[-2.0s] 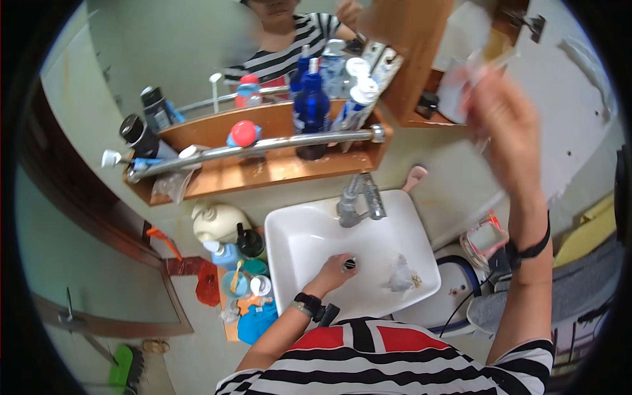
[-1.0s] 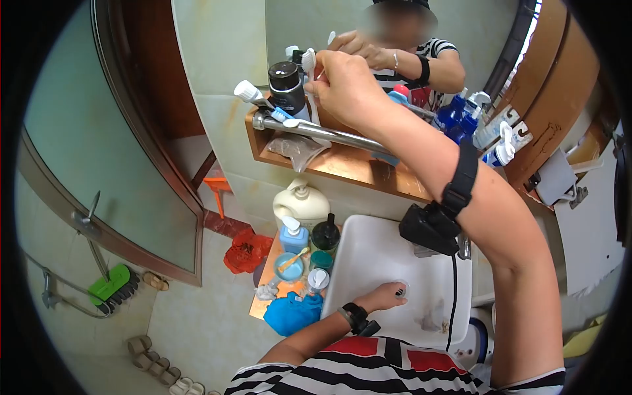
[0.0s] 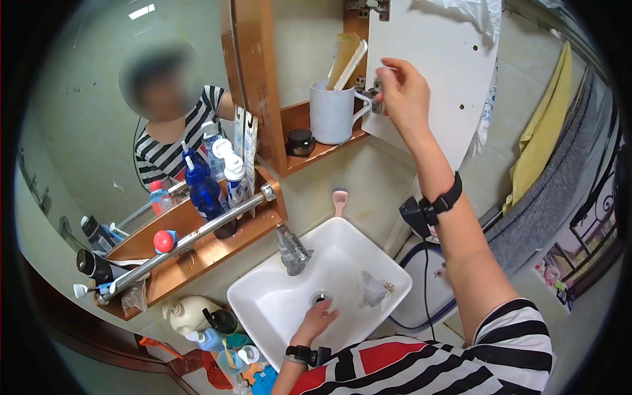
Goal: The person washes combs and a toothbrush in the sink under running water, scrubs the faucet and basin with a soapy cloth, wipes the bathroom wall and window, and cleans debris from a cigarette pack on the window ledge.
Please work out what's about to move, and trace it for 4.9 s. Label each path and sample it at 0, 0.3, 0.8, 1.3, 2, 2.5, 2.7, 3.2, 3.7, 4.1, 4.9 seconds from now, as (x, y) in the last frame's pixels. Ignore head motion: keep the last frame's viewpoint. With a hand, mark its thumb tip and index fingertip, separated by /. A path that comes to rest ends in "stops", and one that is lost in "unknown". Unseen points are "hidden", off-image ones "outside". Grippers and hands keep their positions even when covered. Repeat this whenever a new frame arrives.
yellow comb: (342, 63) (333, 60) (343, 52) (405, 174) (320, 302) (323, 300) (321, 301) (327, 305) (317, 299) (311, 308) (315, 284)
pink scrub brush: (340, 202) (340, 202) (340, 202) (340, 202) (340, 202) (340, 202) (340, 202) (340, 202) (338, 199) (339, 225) (346, 276)
left hand: (337, 310)/(329, 299) (338, 310)/(329, 298) (337, 310)/(329, 299) (323, 291)/(326, 289) (316, 293)/(315, 282) (314, 290)/(319, 284) (309, 291)/(319, 287) (314, 289)/(317, 284) (308, 287)/(314, 286) (307, 299)/(300, 291) (312, 293)/(308, 295)
right hand: (380, 68)/(380, 62) (344, 60)/(350, 56) (346, 42)/(351, 42) (416, 169)/(420, 167) (303, 253)/(303, 250) (310, 257)/(307, 254) (313, 258)/(310, 247) (308, 281)/(303, 280) (327, 192)/(337, 194) (333, 213)/(339, 211) (331, 269)/(335, 269)

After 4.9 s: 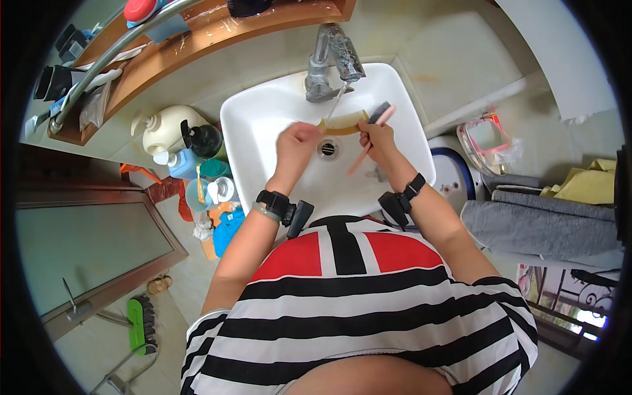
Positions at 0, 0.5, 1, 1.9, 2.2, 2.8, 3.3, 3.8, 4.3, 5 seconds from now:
yellow comb: (334, 126) (300, 132) (298, 135) (294, 133) (287, 122) (298, 121) (300, 121) (314, 128) (301, 120) (313, 125)
pink scrub brush: (372, 134) (357, 149) (323, 151) (333, 135) (334, 135) (334, 133) (331, 132) (346, 132) (359, 145) (349, 144)
left hand: (327, 135)/(320, 136) (304, 124)/(315, 119) (299, 126)/(318, 128) (296, 123)/(313, 125) (285, 113)/(303, 117) (297, 116)/(317, 120) (298, 111)/(317, 117) (308, 117)/(325, 123) (293, 109)/(313, 111) (307, 110)/(321, 107)
right hand: (359, 118)/(363, 120) (344, 141)/(360, 113) (317, 144)/(324, 111) (328, 134)/(341, 109) (331, 135)/(340, 108) (332, 141)/(331, 112) (330, 138)/(331, 108) (340, 136)/(342, 108) (349, 123)/(350, 114) (338, 142)/(346, 116)

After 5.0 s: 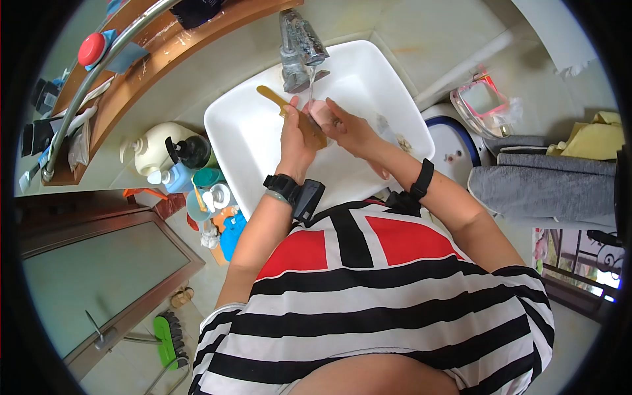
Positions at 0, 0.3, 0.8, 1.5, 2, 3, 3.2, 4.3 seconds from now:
yellow comb: (295, 116) (297, 103) (294, 110) (314, 123) (303, 120) (309, 118) (298, 110) (285, 110)
pink scrub brush: (336, 128) (334, 121) (329, 124) (335, 120) (347, 122) (379, 89) (378, 84) (385, 24)
left hand: (286, 103)/(301, 96) (280, 99)/(310, 91) (274, 103)/(301, 94) (293, 105)/(319, 100) (284, 108)/(308, 105) (315, 117)/(311, 110) (303, 110)/(295, 103) (302, 108)/(296, 100)
right hand: (323, 128)/(328, 100) (324, 128)/(330, 97) (324, 130)/(329, 97) (324, 123)/(329, 94) (330, 116)/(339, 90) (364, 87)/(373, 70) (367, 84)/(371, 67) (371, 21)/(390, 19)

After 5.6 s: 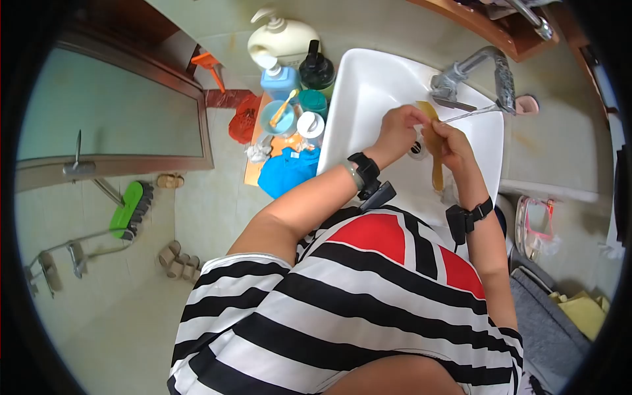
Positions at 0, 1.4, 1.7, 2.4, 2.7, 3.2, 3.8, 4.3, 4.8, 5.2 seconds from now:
yellow comb: (433, 144) (442, 154) (434, 146) (446, 150) (442, 138) (460, 154) hidden hidden hidden hidden
left hand: (413, 129)/(424, 118) (433, 112)/(429, 126) (430, 114)/(424, 126) (440, 125)/(439, 123) (439, 118)/(438, 117) (438, 113)/(433, 104) (447, 122)/(443, 114) (439, 120)/(441, 113) (430, 118)/(432, 116) (436, 119)/(438, 116)
right hand: (435, 120)/(429, 121) (444, 116)/(440, 130) (439, 110)/(434, 116) (454, 130)/(450, 120) (447, 123)/(444, 119) (468, 153)/(468, 146) unknown

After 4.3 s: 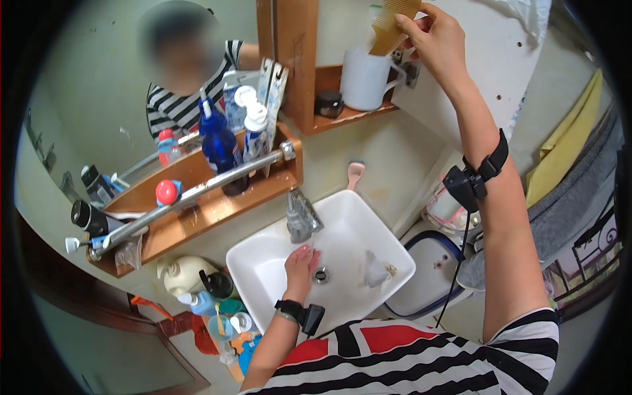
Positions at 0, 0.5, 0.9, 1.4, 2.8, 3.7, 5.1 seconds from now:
white cloth: (228, 356) (228, 356) (228, 356) (228, 356) (314, 234) (299, 199) (306, 236)
left hand: (309, 252)/(308, 245) (305, 254)/(306, 250) (307, 253)/(308, 248) (274, 339)/(274, 337) (303, 233)/(293, 227) (296, 203)/(292, 200) (303, 242)/(293, 233)
right hand: (406, 16)/(410, 11) (331, 215)/(324, 221) (309, 239)/(306, 244) (311, 232)/(314, 230) (339, 220)/(333, 217) (307, 196)/(311, 196) (317, 236)/(315, 229)

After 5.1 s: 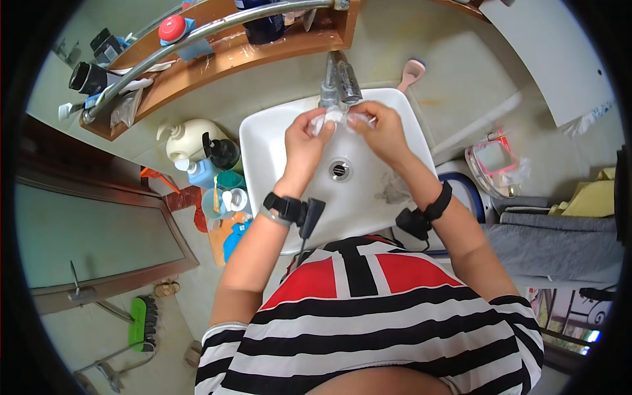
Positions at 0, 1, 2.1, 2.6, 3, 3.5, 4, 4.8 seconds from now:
white cloth: (337, 118) (314, 83) (310, 84) (321, 91) (319, 94) (313, 98) (330, 98) (318, 90)
left hand: (330, 121)/(322, 108) (325, 96)/(324, 90) (312, 77)/(305, 78) (323, 98)/(317, 98) (316, 96)/(310, 95) (309, 101)/(303, 104) (326, 95)/(318, 93) (313, 93)/(305, 95)
right hand: (350, 118)/(350, 110) (362, 91)/(366, 90) (331, 84)/(341, 89) (357, 93)/(358, 96) (345, 99)/(345, 99) (338, 93)/(346, 101) (351, 101)/(354, 109) (363, 87)/(365, 94)

